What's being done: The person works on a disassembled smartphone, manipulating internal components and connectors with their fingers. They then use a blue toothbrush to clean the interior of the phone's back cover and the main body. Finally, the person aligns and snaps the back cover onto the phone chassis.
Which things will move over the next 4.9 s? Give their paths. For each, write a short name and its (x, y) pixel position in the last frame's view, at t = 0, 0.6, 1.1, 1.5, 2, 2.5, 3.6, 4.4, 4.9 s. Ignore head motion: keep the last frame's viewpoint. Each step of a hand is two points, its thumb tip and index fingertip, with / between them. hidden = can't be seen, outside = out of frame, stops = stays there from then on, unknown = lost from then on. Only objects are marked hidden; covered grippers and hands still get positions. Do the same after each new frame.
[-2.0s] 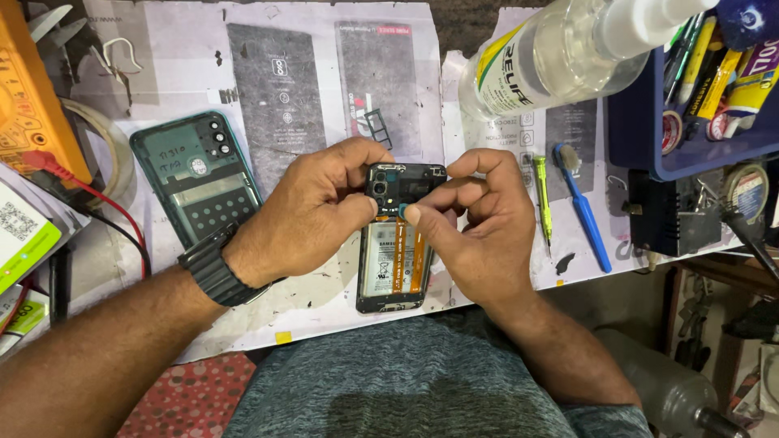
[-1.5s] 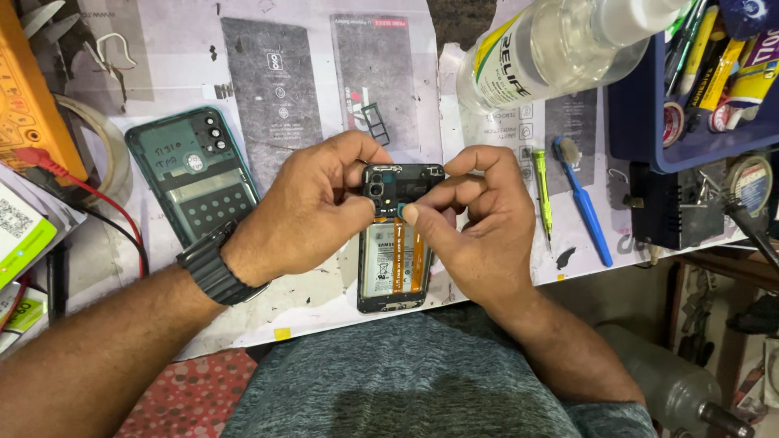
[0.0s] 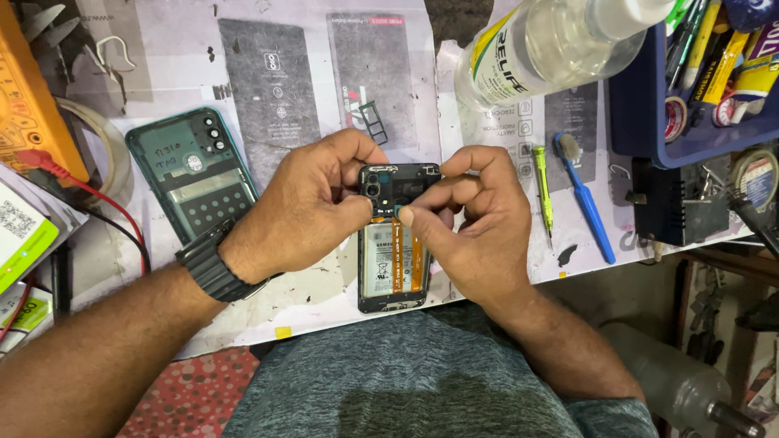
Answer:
left hand: (368, 203)/(384, 183) (370, 205)/(384, 183) (367, 202)/(383, 185) (371, 207)/(384, 183) (372, 209)/(385, 183) (368, 214)/(378, 164) stops

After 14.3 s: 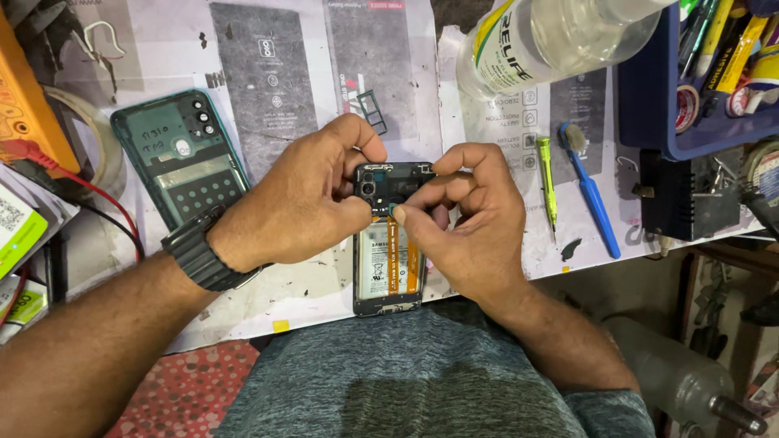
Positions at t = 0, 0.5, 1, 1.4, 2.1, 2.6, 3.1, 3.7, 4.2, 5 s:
right hand: (404, 211)/(440, 169) (403, 211)/(439, 168) (402, 211)/(439, 169) (402, 212)/(439, 169) (404, 216)/(441, 173) (404, 216)/(444, 174) (410, 218)/(450, 179) (407, 226)/(448, 184) (407, 226)/(444, 184) (405, 225)/(442, 183)

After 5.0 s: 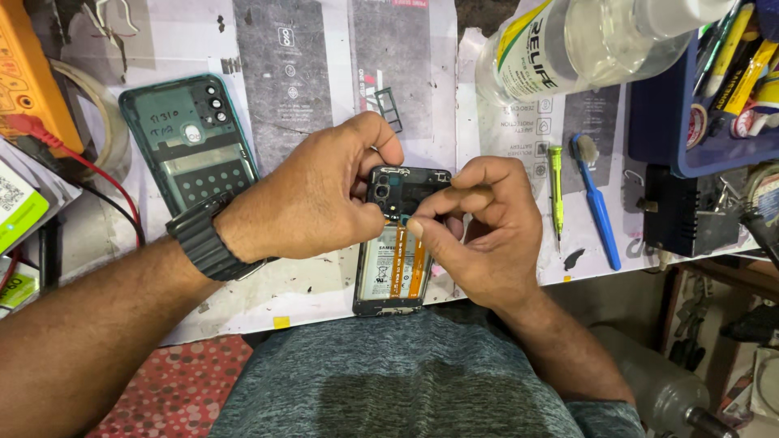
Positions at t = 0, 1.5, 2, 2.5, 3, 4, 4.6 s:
left hand: (382, 214)/(392, 170) (371, 211)/(391, 193) stops

